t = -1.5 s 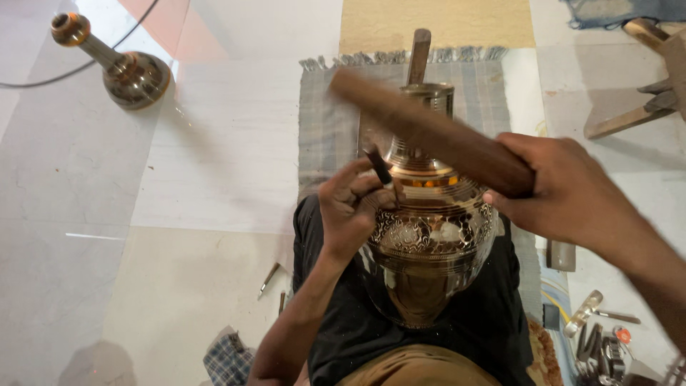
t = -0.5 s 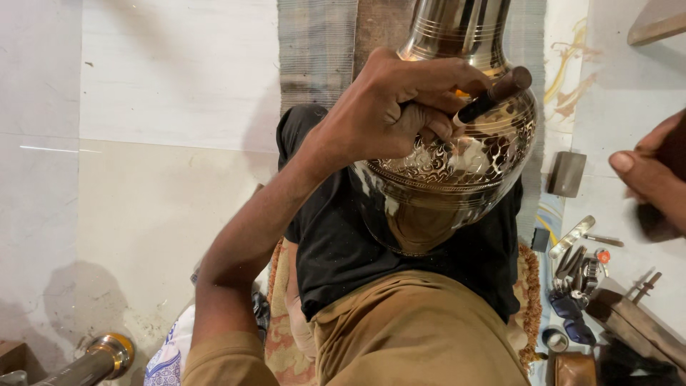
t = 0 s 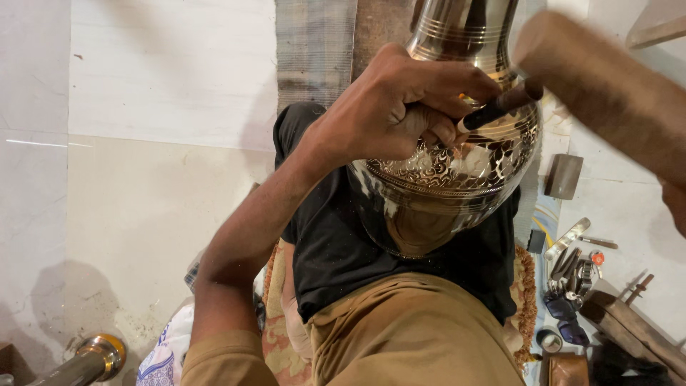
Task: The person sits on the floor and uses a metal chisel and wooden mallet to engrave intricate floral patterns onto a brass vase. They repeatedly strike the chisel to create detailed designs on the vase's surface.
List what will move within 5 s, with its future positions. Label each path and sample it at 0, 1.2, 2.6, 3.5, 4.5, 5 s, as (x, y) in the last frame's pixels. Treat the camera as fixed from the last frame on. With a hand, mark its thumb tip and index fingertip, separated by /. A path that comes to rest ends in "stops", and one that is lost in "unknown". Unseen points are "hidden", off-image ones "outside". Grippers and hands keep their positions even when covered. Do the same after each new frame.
wooden mallet: (611, 96) (617, 157) (671, 233) (575, 200) (652, 211) (653, 285)
dark-handled metal chisel: (495, 108) (487, 134) (509, 141) (527, 144) (523, 183) (521, 192)
left hand: (420, 104)/(490, 88) (431, 132)/(486, 109) (437, 124)/(510, 120) (445, 135)/(513, 132) (452, 157)/(518, 165) (459, 162)/(523, 172)
right hand: (644, 168)/(657, 175) (632, 218)/(637, 226) (630, 219)/(644, 224) (520, 256)/(537, 250) (572, 258)/(599, 244) (581, 257)/(614, 257)

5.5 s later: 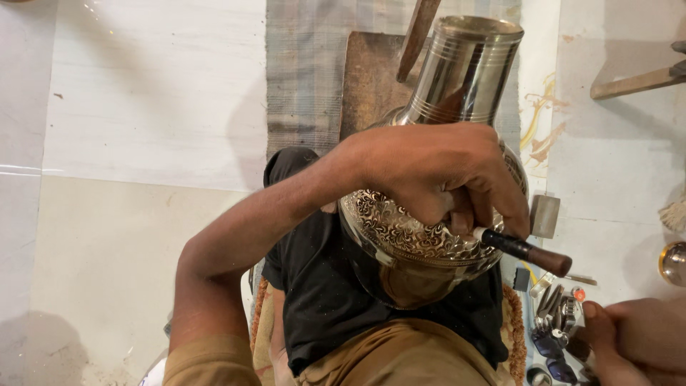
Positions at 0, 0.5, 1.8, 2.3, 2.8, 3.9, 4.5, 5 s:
wooden mallet: (643, 332) (614, 341) (625, 307) (620, 316) (634, 354) (579, 330) (584, 331) (587, 349)
dark-handled metal chisel: (520, 249) (518, 252) (540, 231) (522, 249) (526, 262) (524, 275) (522, 281) (514, 281)
left hand: (463, 212)/(528, 231) (464, 213)/(522, 239) (479, 209)/(552, 218) (467, 216)/(521, 227) (479, 226)/(531, 243) (480, 235)/(522, 259) (480, 239)/(517, 269) (477, 243)/(512, 258)
right hand: (592, 308)/(601, 317) (577, 311)/(581, 325) (556, 304)/(561, 306) (537, 312)/(551, 310) (557, 312)/(560, 317) (554, 306)/(559, 307) (544, 311)/(553, 311) (531, 307)/(545, 304)

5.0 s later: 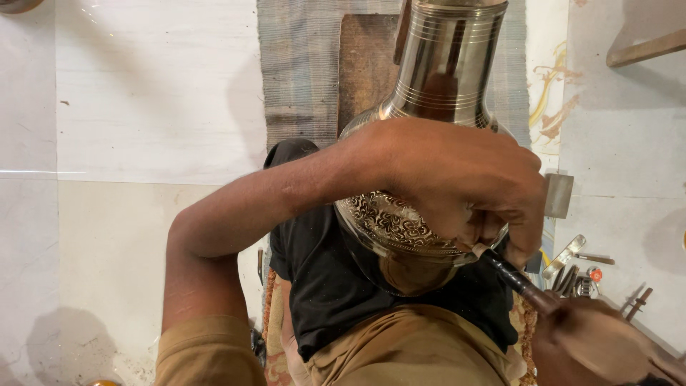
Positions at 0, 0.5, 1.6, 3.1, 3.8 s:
wooden mallet: (602, 343) (600, 349) (480, 181) (338, 188) (408, 197)
dark-handled metal chisel: (514, 279) (512, 275) (409, 214) hidden hidden
left hand: (475, 238)/(511, 255) (471, 227)/(490, 252) (414, 226)/(408, 190) (421, 237)/(402, 188) (421, 241)/(414, 196)
right hand: (542, 299)/(557, 296) (534, 301)/(551, 295) (578, 284)/(588, 208) (593, 243)/(581, 186) (623, 241)/(587, 176)

